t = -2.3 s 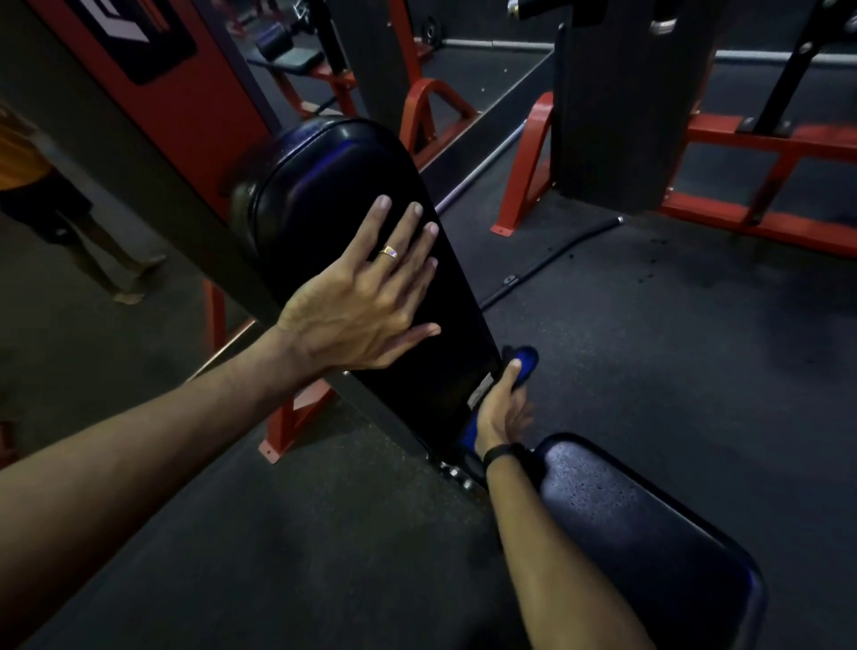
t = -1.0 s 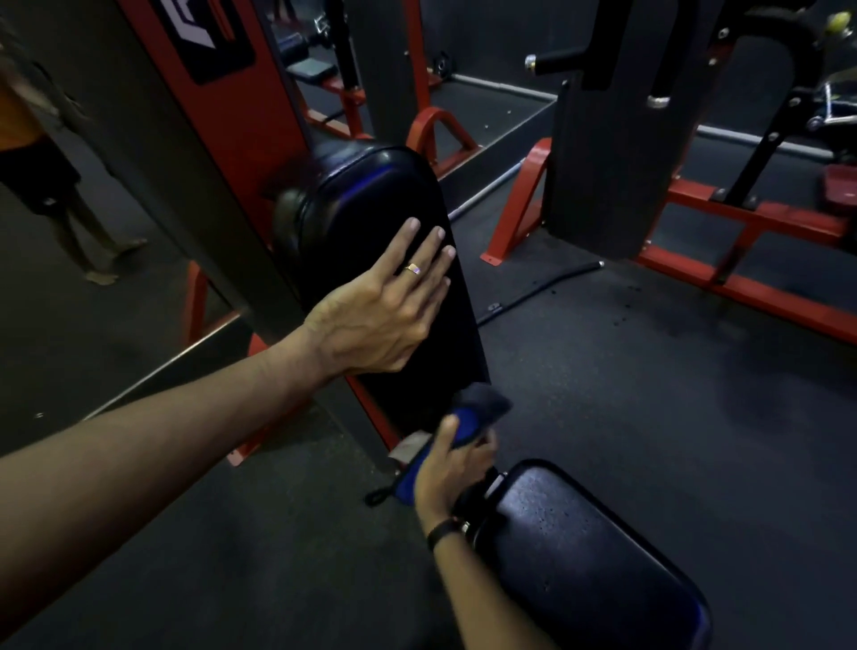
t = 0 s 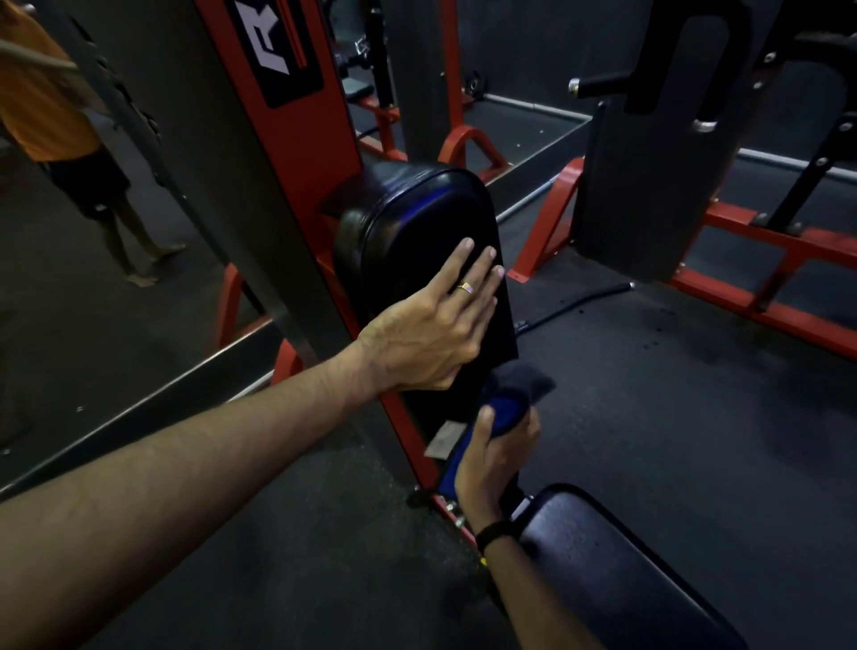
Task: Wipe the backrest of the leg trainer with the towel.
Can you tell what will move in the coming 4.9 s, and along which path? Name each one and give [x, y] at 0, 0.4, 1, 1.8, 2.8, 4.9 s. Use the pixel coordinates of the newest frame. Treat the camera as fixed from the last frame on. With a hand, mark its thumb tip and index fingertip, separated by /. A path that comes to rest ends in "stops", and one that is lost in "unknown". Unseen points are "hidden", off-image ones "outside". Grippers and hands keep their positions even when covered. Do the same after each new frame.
dark grey and blue towel: [490, 418] [485, 411] [487, 446] [526, 396] [473, 458] [495, 473]
right hand: [489, 398]/[516, 403] [489, 402]/[513, 404] [492, 425]/[513, 436] [544, 379]/[540, 396] [437, 478]/[489, 450] [536, 429]/[509, 443]

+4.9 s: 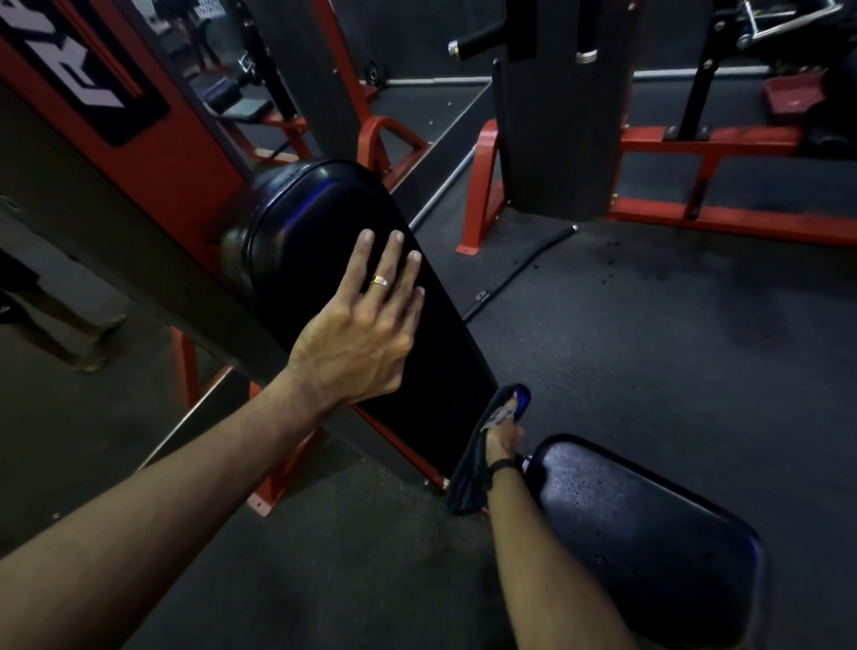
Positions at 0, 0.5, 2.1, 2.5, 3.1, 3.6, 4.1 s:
dark grey and blue towel: [485, 449] [497, 405] [466, 316] [420, 290] [287, 219] [286, 226] [417, 420]
left hand: [413, 332]/[418, 273] [409, 333]/[416, 276] [428, 316]/[432, 238] unknown
right hand: [511, 394]/[491, 416] [507, 369]/[491, 398] [461, 293]/[468, 304] unknown

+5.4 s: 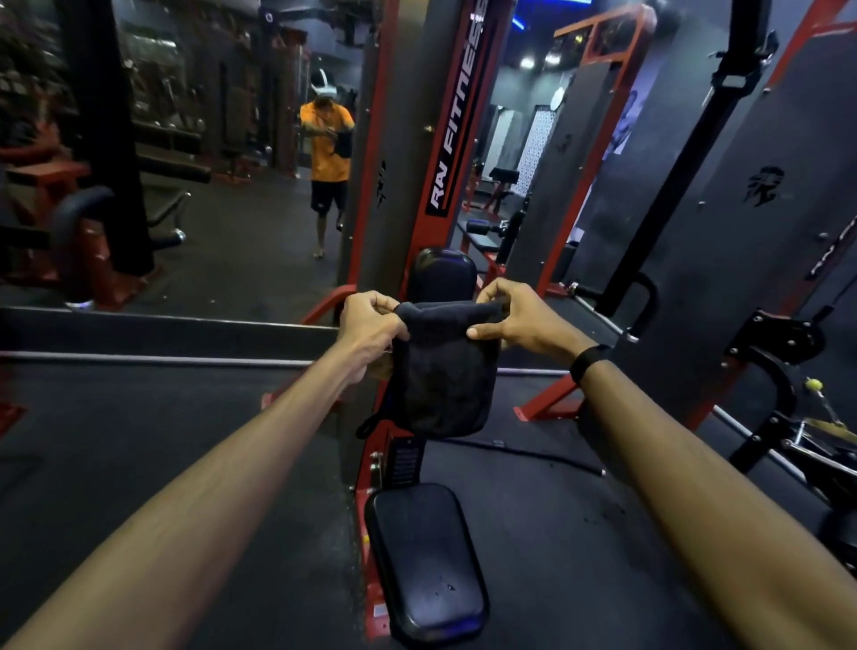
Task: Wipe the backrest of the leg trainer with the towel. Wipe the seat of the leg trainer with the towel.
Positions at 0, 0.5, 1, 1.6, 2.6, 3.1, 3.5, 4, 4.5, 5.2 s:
dark grey and blue towel: [445, 369] [459, 490] [444, 530] [429, 534] [439, 512] [438, 510] [446, 517] [440, 512] [442, 513] [406, 511]
left hand: [403, 342]/[400, 319] [429, 455]/[431, 441] [438, 473]/[406, 447] [410, 535]/[394, 537] [381, 549]/[375, 568] stops
right hand: [468, 334]/[482, 313] [484, 456]/[481, 421] [464, 478]/[482, 447] [415, 521]/[423, 494] [423, 501]/[433, 484] [427, 493]/[440, 479] [435, 493]/[449, 482] [426, 498]/[434, 484] [425, 508]/[428, 491] [388, 522]/[385, 497]

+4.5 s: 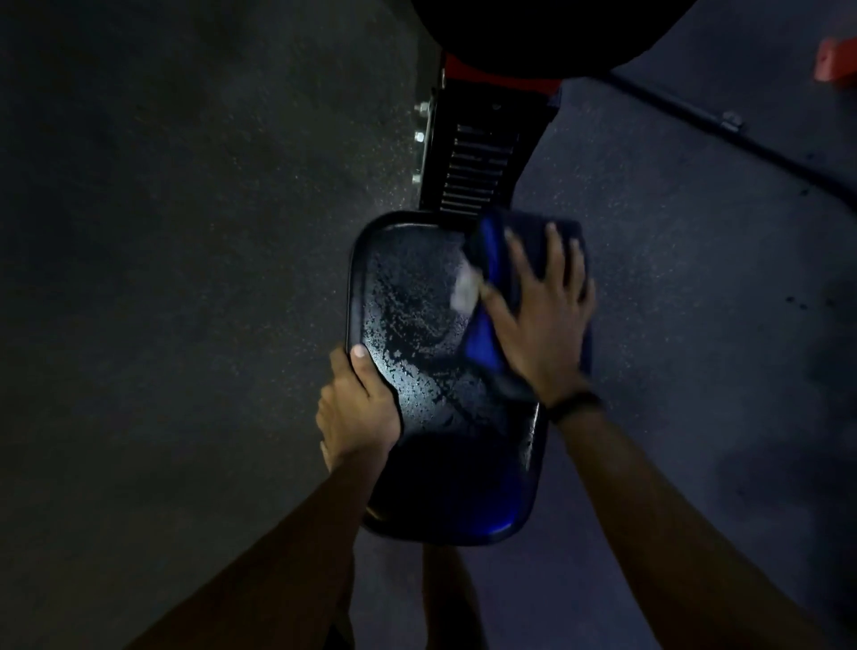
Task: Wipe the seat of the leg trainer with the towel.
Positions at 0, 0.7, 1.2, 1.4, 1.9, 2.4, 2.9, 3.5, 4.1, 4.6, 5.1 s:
dark grey and blue towel: [525, 302] [441, 275] [443, 287] [498, 407] [493, 406] [472, 396] [381, 294] [378, 460] [433, 513] [444, 506] [439, 443]
left hand: [354, 347]/[358, 361] [355, 350]/[351, 353] [354, 351]/[350, 352] [351, 352]/[347, 352] [353, 351]/[351, 352] [351, 352]/[346, 348] [299, 358]/[280, 355] [242, 333]/[248, 308] [269, 319]/[305, 313] [338, 313]/[353, 329] [325, 345]/[361, 352]
right hand: [488, 281]/[514, 237] [392, 289]/[403, 229] [391, 295]/[404, 236] [457, 419]/[478, 343] [452, 427]/[472, 344] [426, 411]/[445, 342] [330, 328]/[339, 302] [315, 493]/[326, 448] [420, 534]/[381, 512] [399, 549]/[403, 484] [398, 454]/[419, 391]

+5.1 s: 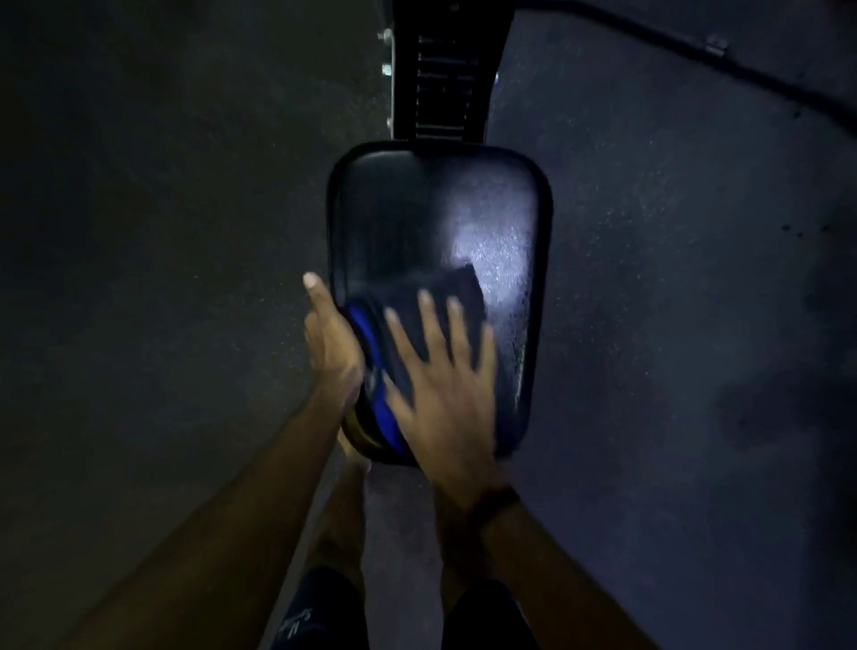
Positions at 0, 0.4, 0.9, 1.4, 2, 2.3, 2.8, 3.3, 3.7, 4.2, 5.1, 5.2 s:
dark grey and blue towel: [428, 359] [438, 248] [512, 236] [515, 238] [511, 228] [478, 381] [436, 318] [501, 384] [434, 301] [464, 224] [495, 294] [510, 221]
left hand: [304, 269]/[346, 286] [331, 268]/[335, 288] [331, 262]/[336, 284] [334, 260]/[337, 278] [333, 263]/[335, 278] [320, 275]/[318, 271] [297, 263]/[315, 264] [317, 289]/[331, 298] [320, 289]/[341, 302] [321, 286]/[341, 306] [316, 281]/[340, 301] [317, 279]/[344, 302]
right hand: [389, 371]/[403, 308] [404, 242]/[425, 181] [518, 229]/[544, 185] [521, 183]/[556, 182] [526, 184]/[553, 182] [477, 369]/[487, 314] [549, 234]/[586, 200] [455, 349]/[486, 295] [358, 295]/[372, 235] [393, 198]/[418, 146] [462, 281]/[509, 228] [486, 180]/[541, 140]

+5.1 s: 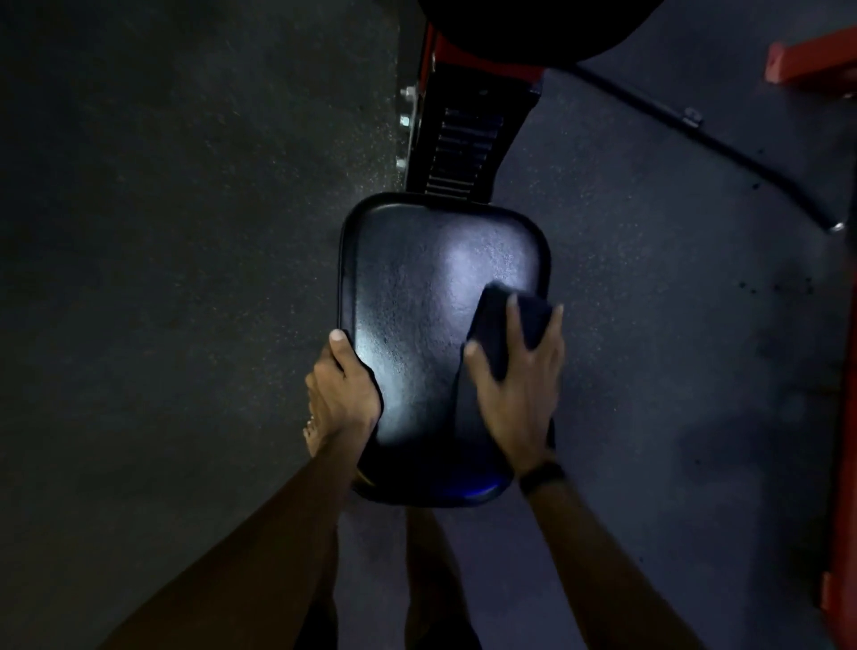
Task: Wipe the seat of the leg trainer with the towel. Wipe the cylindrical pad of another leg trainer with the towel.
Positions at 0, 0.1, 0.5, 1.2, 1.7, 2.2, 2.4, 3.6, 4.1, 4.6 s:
dark grey and blue towel: [505, 365] [521, 294] [500, 438] [405, 252] [502, 380] [497, 423] [434, 371] [518, 347] [510, 393] [437, 497]
left hand: [332, 331]/[348, 346] [334, 330]/[352, 348] [336, 333]/[355, 356] [325, 334]/[329, 331] [281, 325]/[301, 323] [272, 325]/[295, 321] [297, 351]/[324, 344] [331, 350]/[346, 353] [338, 348]/[349, 352] [294, 394]/[307, 397]
right hand: [472, 344]/[518, 298] [501, 253]/[551, 221] [478, 405]/[523, 362] [326, 249]/[342, 232] [483, 325]/[522, 291] [451, 396]/[484, 342] [367, 337]/[393, 291] [512, 289]/[568, 261] [527, 332]/[562, 317] [414, 449]/[457, 423]

